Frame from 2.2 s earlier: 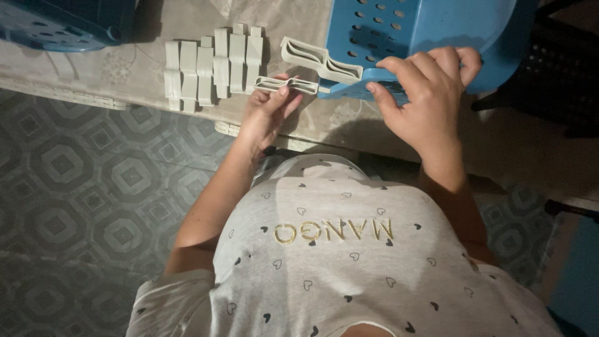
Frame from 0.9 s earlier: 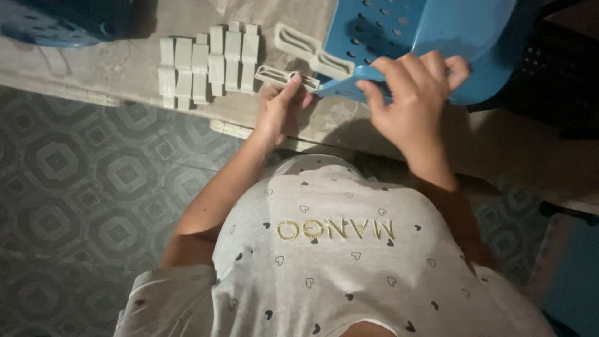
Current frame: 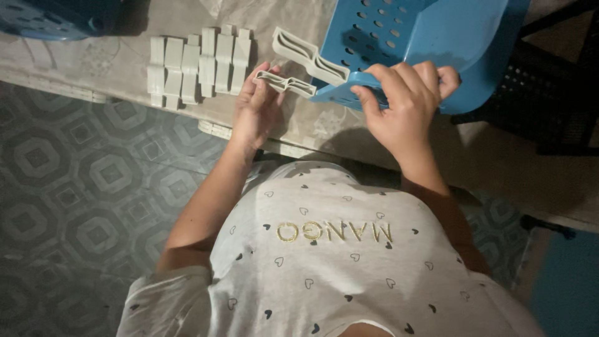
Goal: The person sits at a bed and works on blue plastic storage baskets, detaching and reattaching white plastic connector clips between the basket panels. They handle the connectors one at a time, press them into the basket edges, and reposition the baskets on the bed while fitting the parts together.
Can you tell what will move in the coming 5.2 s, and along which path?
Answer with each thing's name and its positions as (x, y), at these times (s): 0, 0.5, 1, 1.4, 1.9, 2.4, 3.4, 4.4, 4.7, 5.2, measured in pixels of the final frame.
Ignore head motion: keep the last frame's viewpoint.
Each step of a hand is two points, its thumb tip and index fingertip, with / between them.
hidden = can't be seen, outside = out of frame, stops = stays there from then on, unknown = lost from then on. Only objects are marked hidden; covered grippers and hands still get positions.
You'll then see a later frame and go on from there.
blue perforated plastic basket: (419, 49) (423, 48) (418, 48) (418, 47) (418, 42) (413, 40) (430, 49) (432, 56) stops
white plastic connector clip: (285, 84) (284, 83) (281, 78) (278, 78) (276, 77) (220, 93) (283, 78) (289, 74) (289, 74) (286, 78)
left hand: (259, 80)/(265, 63) (297, 79)/(303, 81) (305, 85)/(302, 76) (308, 81)/(300, 80) (292, 77)/(297, 97) (228, 73)/(242, 81) (285, 85)/(293, 76) (293, 77)/(297, 69) (296, 79)/(300, 74) (296, 85)/(295, 81)
right hand: (355, 88)/(372, 80) (359, 90)/(373, 79) (351, 82)/(367, 76) (353, 87)/(366, 75) (348, 86)/(362, 77) (352, 89)/(366, 82) (362, 86)/(377, 80) (370, 90)/(383, 81) (369, 92)/(383, 83) (373, 96)/(386, 87)

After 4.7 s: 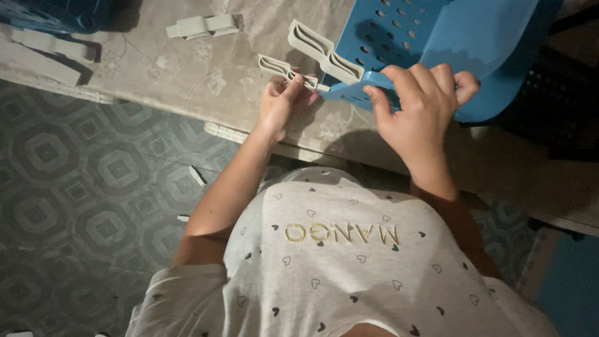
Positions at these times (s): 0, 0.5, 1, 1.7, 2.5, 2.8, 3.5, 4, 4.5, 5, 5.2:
blue perforated plastic basket: (440, 54) (440, 55) (448, 67) (450, 67) (452, 24) (442, 33) stops
white plastic connector clip: (289, 73) (287, 78) (295, 78) (305, 81) (299, 75) (311, 80) stops
pair of white plastic connector clips: (42, 64) (42, 64) (42, 64) (42, 64) (42, 64) (42, 64) (156, 68) (173, 28) (177, 39) stops
white plastic connector clip: (54, 45) (54, 45) (54, 45) (54, 45) (54, 45) (54, 45) (221, 52) (215, 58) stops
white plastic connector clip: (203, 27) (203, 27) (203, 27) (203, 27) (203, 27) (203, 27) (203, 27) outside (239, 21) (250, 28) (254, 30)
left hand: (299, 77)/(303, 72) (298, 84)/(298, 80) (306, 86)/(307, 82) (321, 95)/(320, 95) (318, 96)/(311, 92) (194, 83)/(161, 67) (196, 117)/(200, 94) (206, 86)/(204, 54) (212, 122)/(192, 87) (231, 238)/(190, 233) (220, 252)/(182, 257)
right hand: (372, 92)/(387, 83) (376, 96)/(390, 88) (384, 105)/(397, 97) (381, 107)/(395, 99) (360, 94)/(386, 63) (285, 138)/(278, 113) (237, 75)/(246, 52) outside (242, 83)/(244, 56) (214, 228)/(192, 215) (214, 234)/(192, 219)

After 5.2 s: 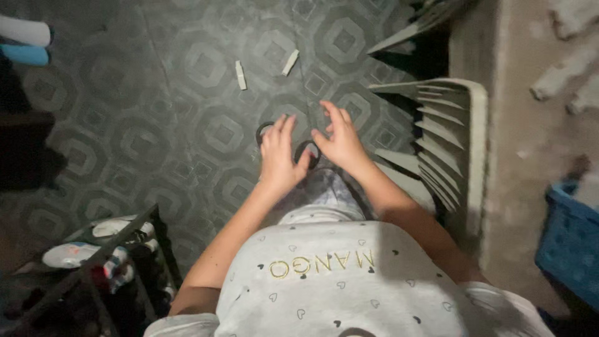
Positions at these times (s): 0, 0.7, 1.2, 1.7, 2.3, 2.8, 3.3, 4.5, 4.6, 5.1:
blue perforated plastic basket: (573, 243) (573, 243) (573, 243) (573, 243) (573, 243) (577, 267) (543, 244) outside outside outside
white plastic connector clip: (241, 75) (240, 73) (283, 63) (391, 85) (499, 65) (559, 92) (552, 148) (536, 106) (545, 128) outside
white plastic connector clip: (290, 62) (293, 61) (306, 54) (421, 87) (522, 94) (532, 90) (544, 86) stops
left hand: (307, 153)/(289, 118) (254, 69)/(233, 61) (291, 60)/(285, 52) (389, 101)/(402, 76) (495, 80)/(516, 59) (570, 109)/(592, 112) (589, 193)/(587, 192) (545, 147)/(549, 143) (557, 169)/(563, 164) outside
right hand: (315, 135)/(323, 105) (279, 62)/(297, 56) (292, 54)/(297, 54) (392, 102)/(405, 100) (494, 110)/(512, 110) outside (580, 316)/outside outside outside (577, 277)/outside

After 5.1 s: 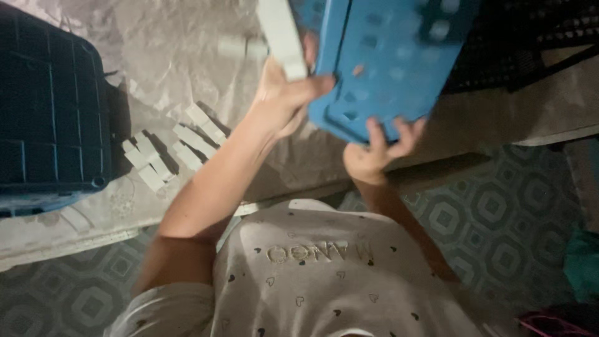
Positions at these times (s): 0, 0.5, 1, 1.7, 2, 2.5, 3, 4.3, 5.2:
blue perforated plastic basket: (388, 66) (346, 81) (299, 83) (326, 81) (327, 85) (326, 87) (328, 88) (354, 86) (359, 85)
white plastic connector clip: (283, 37) (261, 135) (262, 148) (250, 140) (249, 138) (251, 145) (250, 158) (264, 150) (264, 151)
left hand: (328, 89)/(307, 69) (284, 153)/(278, 144) (283, 163)/(282, 147) (263, 153)/(260, 138) (259, 146)/(257, 138) (251, 151)/(252, 132) (239, 158)/(250, 133) (261, 150)/(256, 147) (262, 150)/(257, 149)
right hand: (355, 129)/(372, 122) (322, 159)/(321, 154) (265, 150)/(269, 96) (299, 147)/(309, 87) (295, 146)/(304, 86) (296, 145)/(307, 87) (296, 146)/(306, 85) (320, 135)/(340, 76) (327, 138)/(345, 75)

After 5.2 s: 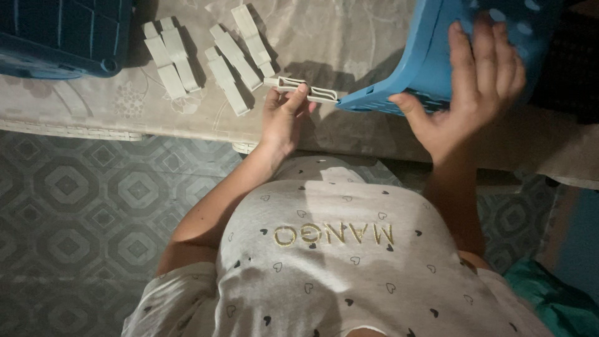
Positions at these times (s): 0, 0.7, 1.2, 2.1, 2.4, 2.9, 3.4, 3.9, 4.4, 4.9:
blue perforated plastic basket: (473, 51) (477, 50) (480, 49) (481, 47) (479, 53) (476, 59) (468, 64) (467, 68) (466, 67) (462, 67)
white plastic connector clip: (303, 90) (310, 87) (320, 91) (310, 80) (313, 84) (305, 89) (299, 96) stops
left hand: (303, 87)/(295, 84) (315, 87)/(304, 80) (314, 98)/(316, 88) (299, 88)/(312, 74) (308, 100)/(320, 85) (303, 100)/(297, 89) (310, 90)/(305, 85) (302, 90)/(298, 83) (315, 94)/(309, 90) (313, 92)/(312, 94)
right hand: (395, 101)/(455, 32) (400, 96)/(462, 27) (404, 99)/(467, 27) (398, 99)/(463, 28) (396, 103)/(463, 32) (394, 105)/(458, 35) (388, 110)/(453, 39) (385, 112)/(449, 45) (383, 117)/(448, 48) (377, 113)/(438, 45)

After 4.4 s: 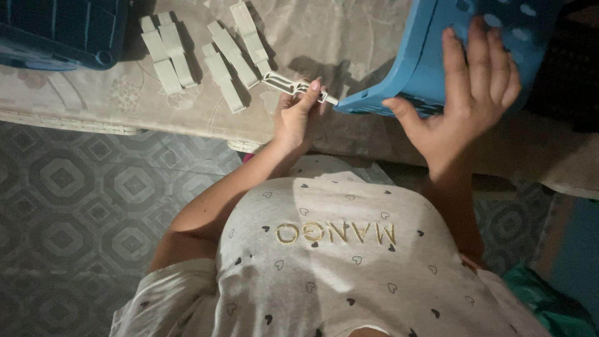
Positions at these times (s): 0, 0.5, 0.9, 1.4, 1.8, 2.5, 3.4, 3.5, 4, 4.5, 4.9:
blue perforated plastic basket: (466, 54) (462, 54) (470, 52) (469, 56) (466, 55) (464, 57) (459, 52) (448, 51) (440, 55) (464, 66) (439, 56)
white plastic connector clip: (298, 88) (298, 84) (299, 84) (297, 84) (295, 85) (296, 85) (305, 91) (305, 91) (300, 95) (306, 66) (285, 78)
left hand: (315, 84)/(310, 81) (313, 81)/(312, 84) (316, 81)/(316, 89) (317, 80)/(310, 90) (318, 81)/(308, 88) (318, 81)/(307, 87) (332, 88)/(324, 99) (331, 89)/(326, 100) (324, 93)/(322, 100) (324, 64)/(327, 75) (303, 74)/(306, 82)
right hand: (384, 104)/(449, 35) (378, 100)/(439, 33) (384, 94)/(450, 28) (383, 94)/(447, 27) (381, 94)/(445, 28) (380, 97)/(444, 31) (375, 94)/(431, 27) (367, 90)/(419, 23) (425, 119)/(509, 98) (403, 108)/(438, 88) (391, 108)/(418, 86)

